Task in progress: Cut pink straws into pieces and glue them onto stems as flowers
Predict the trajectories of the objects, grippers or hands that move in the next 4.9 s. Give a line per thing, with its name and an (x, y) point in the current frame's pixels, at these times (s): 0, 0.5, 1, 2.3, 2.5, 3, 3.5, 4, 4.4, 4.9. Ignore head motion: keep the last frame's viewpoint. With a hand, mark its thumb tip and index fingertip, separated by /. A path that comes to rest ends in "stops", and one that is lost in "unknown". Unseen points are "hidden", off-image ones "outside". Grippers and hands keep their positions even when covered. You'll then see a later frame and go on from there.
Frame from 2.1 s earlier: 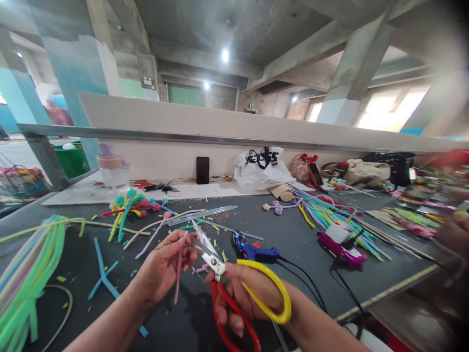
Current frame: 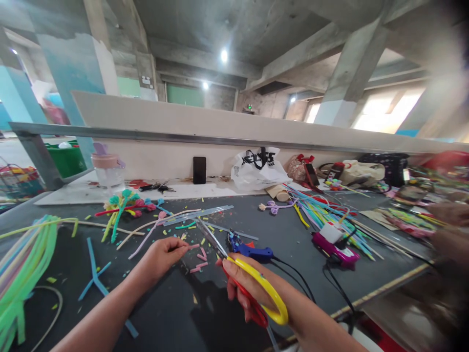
red and yellow scissors: (236, 270) (232, 281) (223, 293) (226, 278) (228, 276) (228, 277) (230, 280) (230, 278) (234, 267) (234, 266)
pink straw: (192, 247) (171, 250) (185, 245) (184, 249) (184, 248) (183, 249) (186, 251) (180, 243) (189, 251) (196, 256)
left hand: (230, 247)/(228, 253) (220, 232)/(219, 240) (226, 237)/(223, 249) (224, 247)/(216, 257) (224, 248)/(216, 256) (225, 246)/(223, 250) (227, 250)/(230, 247) (223, 240)/(218, 248) (228, 249)/(225, 258) (227, 256)/(226, 266)
right hand: (263, 258)/(259, 270) (254, 273)/(249, 278) (247, 288)/(247, 289) (252, 270)/(263, 289) (253, 268)/(264, 287) (255, 269)/(261, 286) (259, 270)/(261, 292) (261, 265)/(255, 283) (267, 253)/(256, 267) (267, 255)/(258, 267)

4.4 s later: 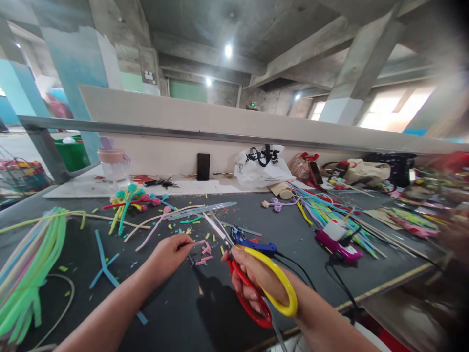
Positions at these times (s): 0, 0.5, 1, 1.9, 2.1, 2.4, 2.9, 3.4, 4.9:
red and yellow scissors: (240, 260) (241, 259) (240, 259) (243, 268) (238, 273) (234, 280) (232, 280) (230, 278) (238, 269)
pink straw: (196, 243) (202, 249) (202, 248) (190, 230) (194, 231) (197, 231) (198, 232) (196, 233) (192, 231)
left hand: (234, 243)/(231, 251) (232, 250)/(231, 259) (230, 250)/(230, 259) (229, 229)/(228, 235) (232, 231)/(231, 238) (233, 232)/(233, 239) (235, 233)/(232, 242) (234, 234)/(232, 241) (233, 231)/(227, 242)
right hand: (273, 247)/(262, 260) (273, 249)/(263, 260) (271, 250)/(263, 262) (267, 258)/(265, 276) (259, 266)/(258, 276) (256, 275)/(257, 280) (255, 275)/(256, 281) (255, 273)/(258, 283) (266, 260)/(262, 280)

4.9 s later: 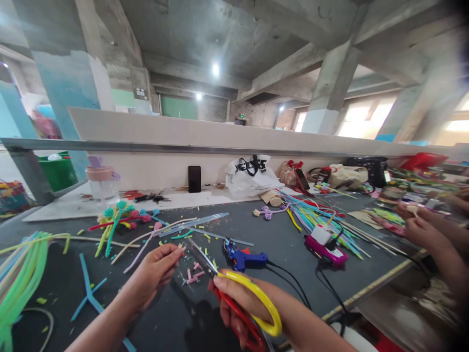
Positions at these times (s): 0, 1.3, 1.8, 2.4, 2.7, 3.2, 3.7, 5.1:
red and yellow scissors: (227, 286) (233, 276) (232, 276) (232, 276) (231, 276) (231, 284) (226, 289) (222, 294)
pink straw: (180, 249) (187, 267) (189, 267) (192, 265) (193, 264) (172, 251) (183, 253) (174, 254)
left hand: (223, 246)/(217, 258) (216, 271)/(215, 278) (217, 273)/(217, 282) (220, 271)/(220, 279) (220, 272)/(219, 280) (214, 247)/(209, 256) (223, 256)/(215, 263) (218, 250)/(211, 260)
right hand: (255, 274)/(252, 296) (261, 264)/(262, 295) (260, 265)/(257, 279) (259, 267)/(257, 284) (259, 265)/(256, 293) (258, 272)/(253, 296) (252, 277)/(263, 316) (248, 283)/(249, 305)

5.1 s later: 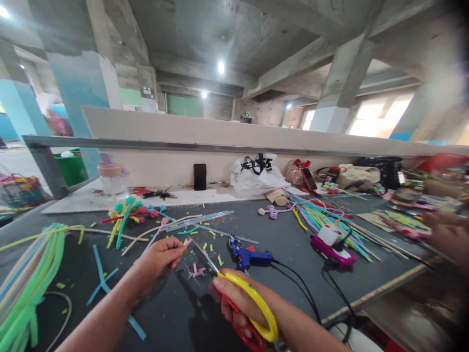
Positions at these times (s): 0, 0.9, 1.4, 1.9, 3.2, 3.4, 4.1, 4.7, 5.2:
red and yellow scissors: (229, 286) (230, 293) (226, 296) hidden (220, 230) (211, 211) (206, 205) stops
pink straw: (183, 247) (189, 251) (187, 254) (187, 259) (169, 262) (169, 262) (169, 262) (169, 262) hidden
pink flower with stem: (152, 242) (152, 242) (152, 242) (152, 242) (150, 243) (153, 241) (161, 229) (217, 270) (225, 305)
left hand: (225, 245)/(218, 254) (227, 244)/(223, 253) (227, 251)/(225, 255) (229, 252)/(225, 257) (198, 246)/(202, 239) (189, 244)/(190, 246) (204, 231)/(200, 241) (250, 288)/(247, 290) (244, 267)/(250, 250)
right hand: (255, 278)/(255, 298) (253, 285)/(262, 297) (252, 294)/(255, 297) unknown

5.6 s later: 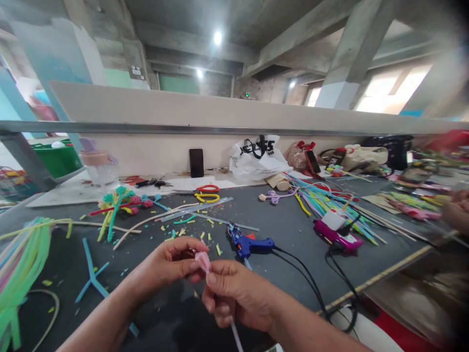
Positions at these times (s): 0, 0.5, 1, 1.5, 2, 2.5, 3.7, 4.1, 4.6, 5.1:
pink flower with stem: (223, 305) (231, 297) (225, 297) (235, 273) (235, 290) (237, 301) (159, 280) (158, 278) (156, 269) (156, 271)
blue hot glue gun: (245, 243) (245, 243) (245, 243) (245, 243) (245, 243) (245, 243) (250, 224) (258, 227) (238, 252) (237, 253)
left hand: (240, 263)/(243, 251) (244, 269)/(246, 257) (244, 286)/(249, 273) (219, 233)/(220, 227) (230, 249)/(233, 253) (227, 242)/(226, 251) (233, 238)/(234, 241) (233, 234)/(232, 241) (229, 230)/(224, 236) (230, 232)/(227, 238)
right hand: (244, 272)/(235, 284) (244, 263)/(242, 272) (245, 280)/(241, 279) (266, 241)/(263, 245) (259, 246)/(256, 253) (255, 254)/(255, 264) (296, 230)/(288, 215) (282, 230)/(279, 231) (264, 261)/(271, 258) (263, 257)/(269, 259)

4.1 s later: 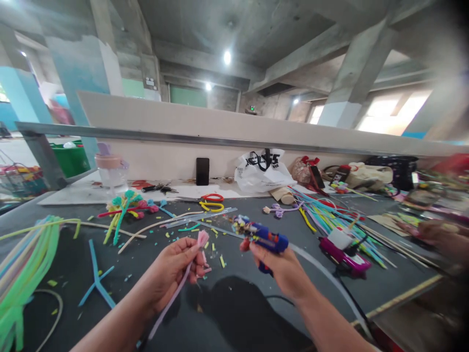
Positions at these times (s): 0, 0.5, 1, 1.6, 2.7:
pink flower with stem: (180, 284) (178, 278) (180, 279) (178, 283) (179, 274)
blue hot glue gun: (264, 239) (242, 262) (241, 264) hidden (237, 266)
left hand: (240, 244)/(238, 251) (236, 239)/(230, 246) (238, 242)/(234, 248) (240, 242)/(235, 248) (235, 245)/(232, 251)
right hand: (289, 243)/(285, 244) (269, 274)/(277, 271) (268, 270)/(274, 272) unknown

